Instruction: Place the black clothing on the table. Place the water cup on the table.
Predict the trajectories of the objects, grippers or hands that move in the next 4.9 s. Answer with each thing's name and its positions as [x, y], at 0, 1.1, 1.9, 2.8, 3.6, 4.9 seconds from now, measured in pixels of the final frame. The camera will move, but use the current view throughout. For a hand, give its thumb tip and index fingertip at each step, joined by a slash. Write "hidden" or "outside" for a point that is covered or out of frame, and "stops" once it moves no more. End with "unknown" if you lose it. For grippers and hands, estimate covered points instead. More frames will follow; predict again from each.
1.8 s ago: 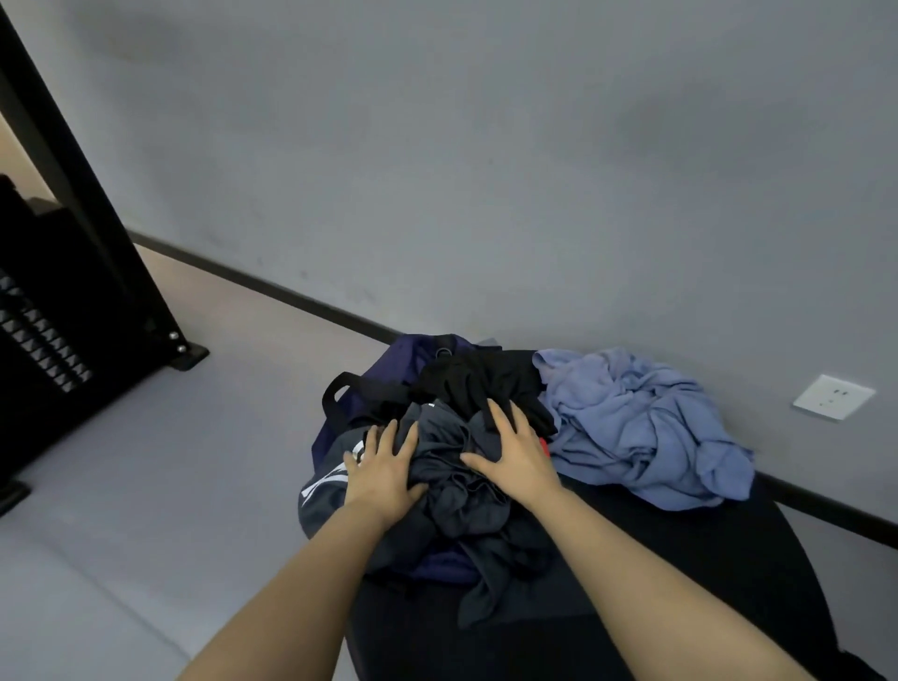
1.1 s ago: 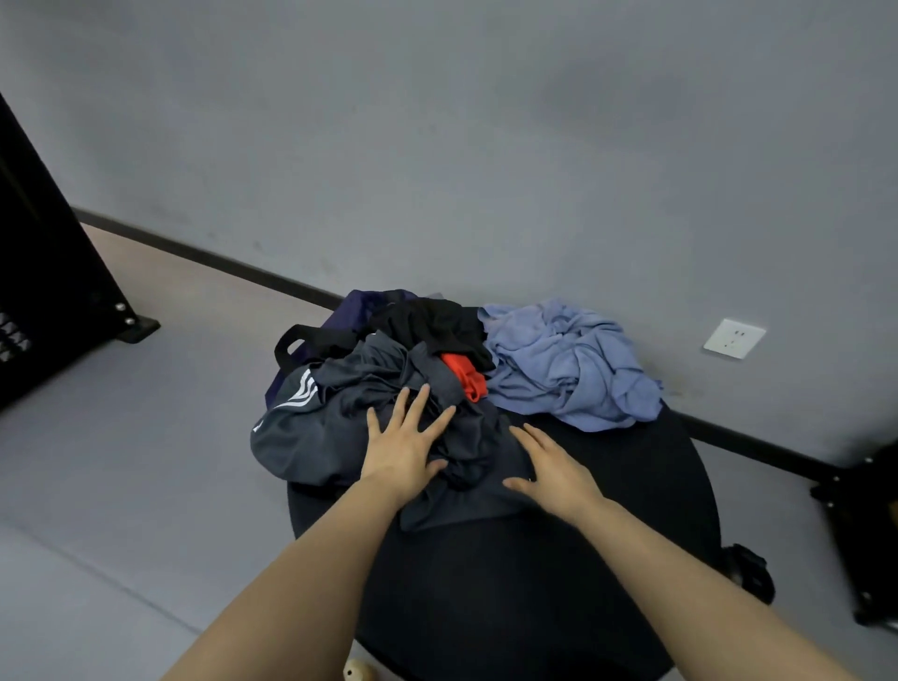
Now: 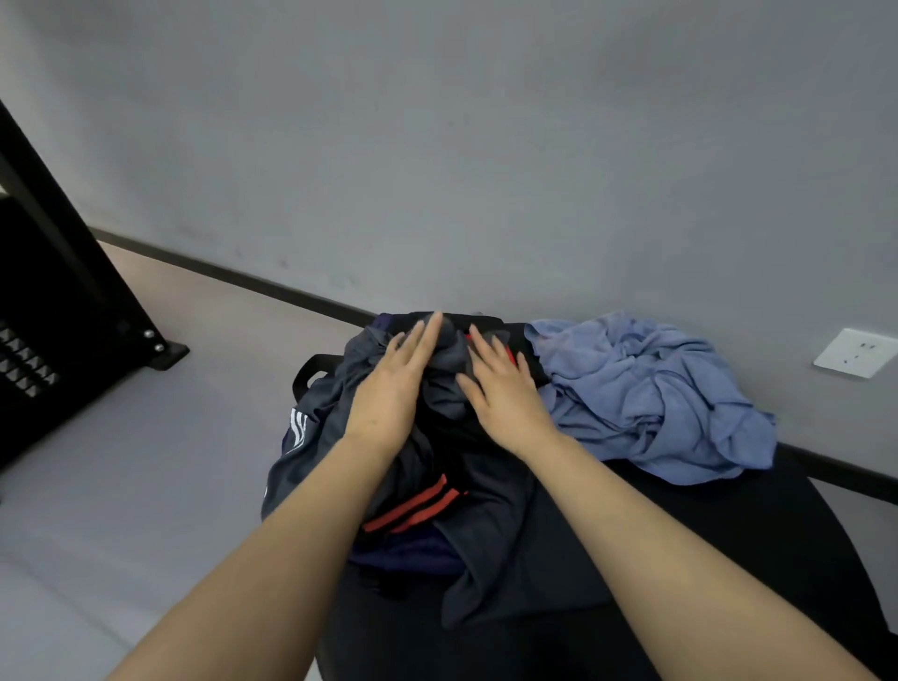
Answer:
gray shorts with white stripes: [344, 414] [374, 428] stops
dark gray T-shirt: [498, 498] [483, 508] stops
left hand: [415, 371]/[435, 308] [563, 497]/[566, 437] outside outside outside outside
right hand: [457, 374]/[459, 335] [622, 530]/[628, 462] outside outside outside outside

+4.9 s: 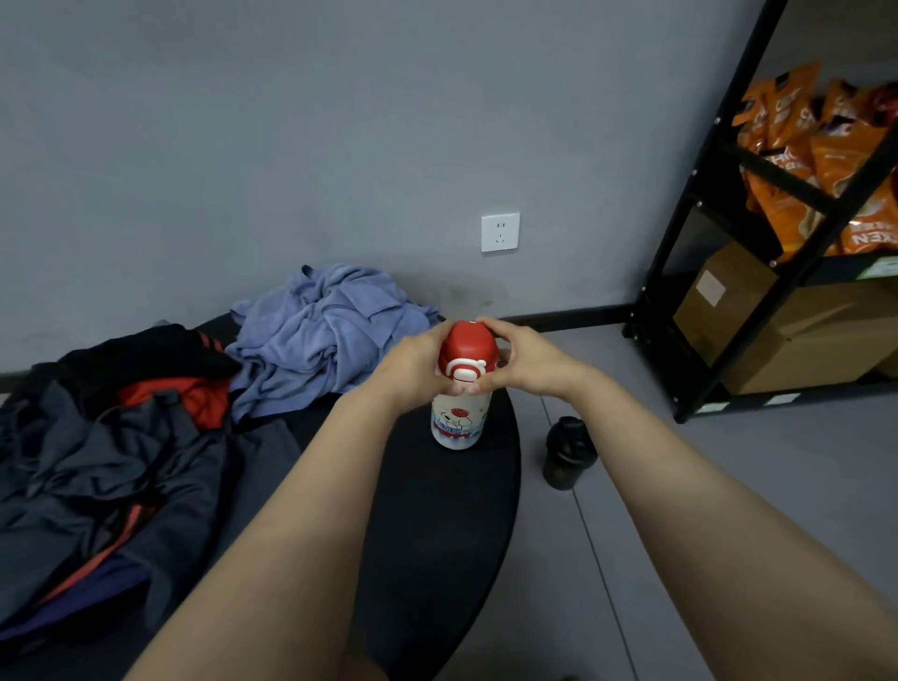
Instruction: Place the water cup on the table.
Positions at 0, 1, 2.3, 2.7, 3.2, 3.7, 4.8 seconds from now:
white bottle with red lid: [463, 386] [450, 365] [449, 317] [448, 309] stops
black shaker cup: [568, 452] [568, 452] [568, 452] [568, 452] [568, 452] [578, 446] [595, 347]
left hand: [466, 388]/[462, 321] [439, 372]/[425, 298] [457, 329]/[444, 272] [513, 371]/[520, 327] [573, 437]/[579, 391] [580, 467]/[573, 413] [597, 361]/[581, 295]
right hand: [465, 394]/[467, 324] [441, 399]/[461, 355] [468, 367]/[497, 320] [557, 411]/[579, 367] [601, 468]/[618, 417] [564, 469]/[592, 429] [576, 372]/[598, 319]

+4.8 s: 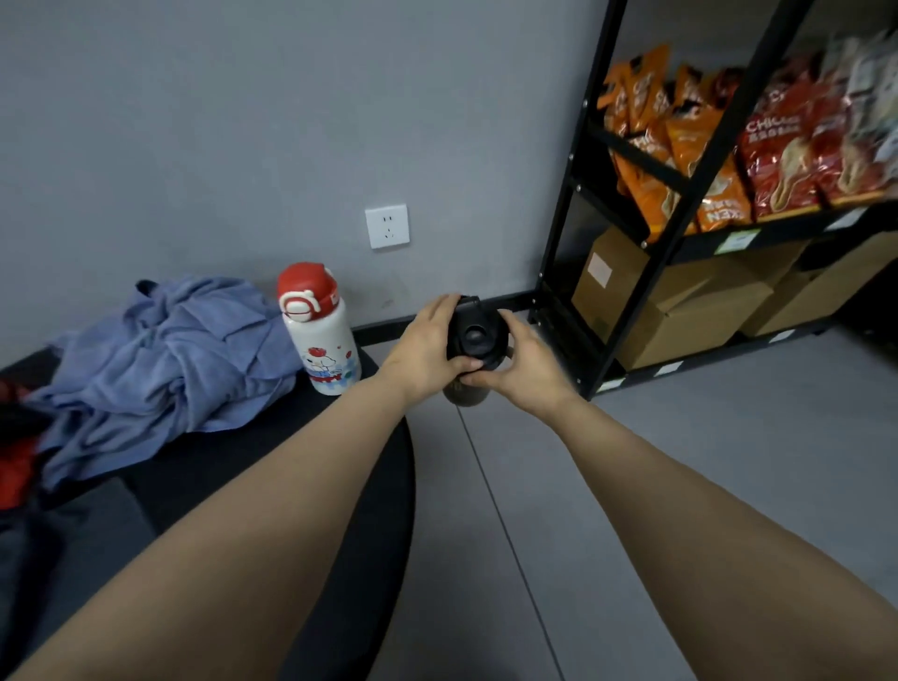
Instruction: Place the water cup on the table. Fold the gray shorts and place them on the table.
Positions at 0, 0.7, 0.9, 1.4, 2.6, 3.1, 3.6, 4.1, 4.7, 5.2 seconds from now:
black shaker cup: [474, 348] [352, 380] [339, 376] [339, 381] [329, 378] stops
left hand: [478, 363]/[457, 292] [350, 402]/[328, 328] [337, 394]/[315, 329] [325, 414]/[291, 348] [193, 440]/[150, 364] outside unknown
right hand: [458, 377]/[478, 316] [335, 428]/[350, 359] [323, 420]/[348, 348] [337, 426]/[362, 368] [295, 444]/[314, 327] outside unknown

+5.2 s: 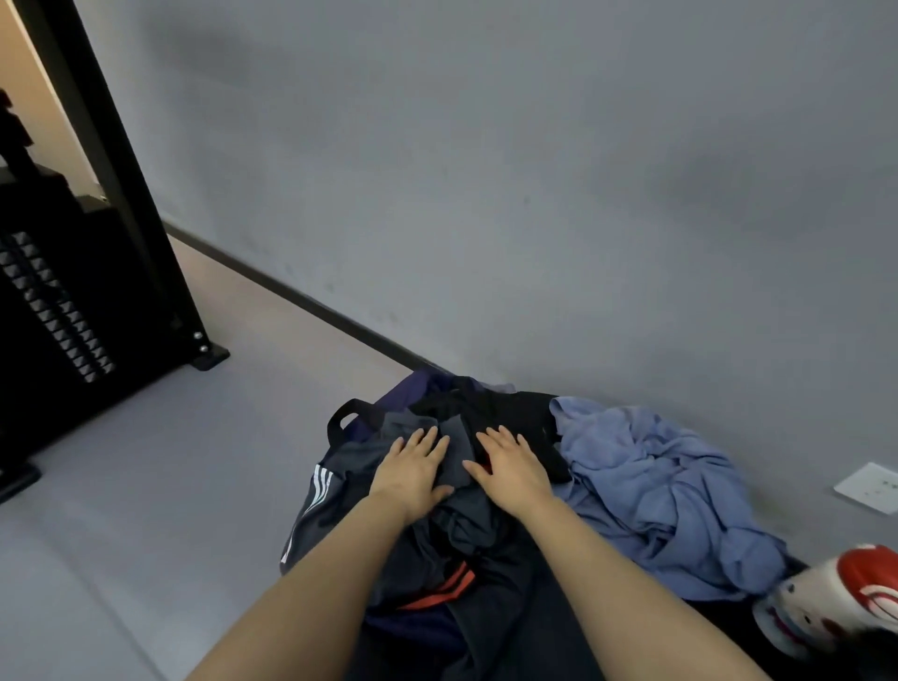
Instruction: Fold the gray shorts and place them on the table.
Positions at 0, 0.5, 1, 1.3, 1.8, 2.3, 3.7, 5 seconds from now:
gray shorts with white stripes: [386, 498] [398, 511] [398, 460] [421, 439] [733, 658] hidden hidden outside
left hand: [451, 480]/[446, 426] [441, 446]/[441, 449] [435, 345]/[448, 342] [462, 253]/[478, 252] outside unknown
right hand: [465, 455]/[480, 425] [457, 426]/[464, 413] [469, 402]/[479, 369] [528, 335]/[527, 313] outside unknown

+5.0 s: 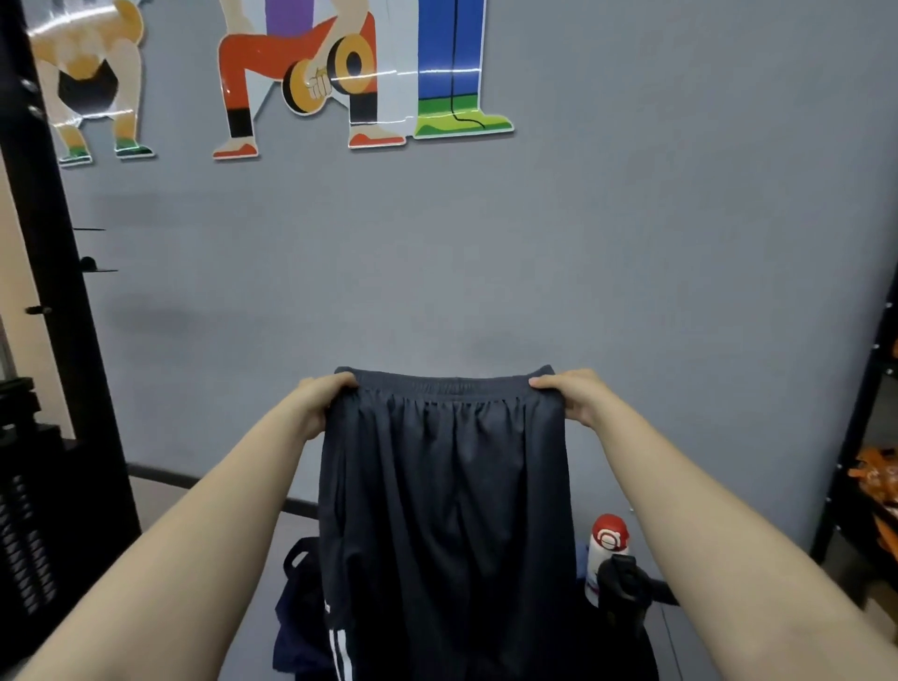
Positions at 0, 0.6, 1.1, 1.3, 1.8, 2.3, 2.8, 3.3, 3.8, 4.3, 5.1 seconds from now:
gray shorts with white stripes: [449, 531] [432, 528] [432, 512] [429, 510] [435, 506] [462, 508] [483, 587] outside outside outside outside
left hand: [358, 388]/[353, 394] [430, 384]/[430, 386] [444, 375]/[423, 365] [416, 369]/[417, 356] [406, 357]/[405, 347] [403, 356]/[400, 347] [421, 417]/[422, 409] [434, 547]/[438, 535] [443, 613]/[445, 601] [458, 589]/[453, 593] [466, 598]/[461, 591]
right hand: [527, 386]/[538, 385] [446, 369]/[449, 390] [442, 378]/[432, 368] [467, 367]/[466, 356] [463, 382]/[462, 370] [490, 363]/[489, 337] [518, 418]/[523, 390] [543, 559]/[545, 521] [533, 625]/[534, 592] [520, 589]/[524, 575] [533, 603]/[539, 596]

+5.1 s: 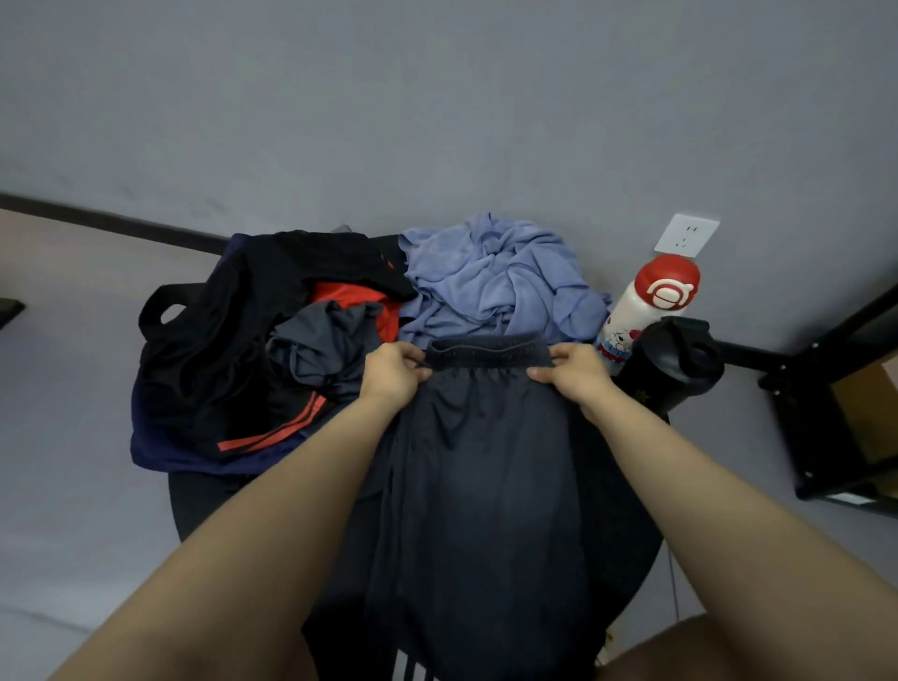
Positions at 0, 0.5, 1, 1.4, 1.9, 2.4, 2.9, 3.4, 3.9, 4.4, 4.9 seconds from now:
gray shorts with white stripes: [484, 513] [490, 475] [490, 480] [489, 482] [489, 482] [489, 482] [487, 485] [489, 491] [489, 491] [485, 503] [481, 516]
left hand: [425, 370]/[417, 360] [422, 319]/[420, 310] [424, 361]/[430, 328] [438, 473]/[444, 427] [438, 631]/[449, 553] [426, 654]/[458, 597] [372, 646]/[445, 598] [382, 667]/[423, 599] outside/[451, 616] [335, 669]/[442, 648] [365, 656]/[385, 632]
right hand: [525, 376]/[533, 364] [518, 325]/[530, 315] [520, 350]/[539, 322] [528, 449]/[530, 413] [545, 615]/[543, 539] [565, 651]/[537, 589] [609, 631]/[562, 580] [631, 665]/[576, 597] [616, 663]/[560, 626] [611, 659]/[554, 626] [621, 649]/[580, 609]

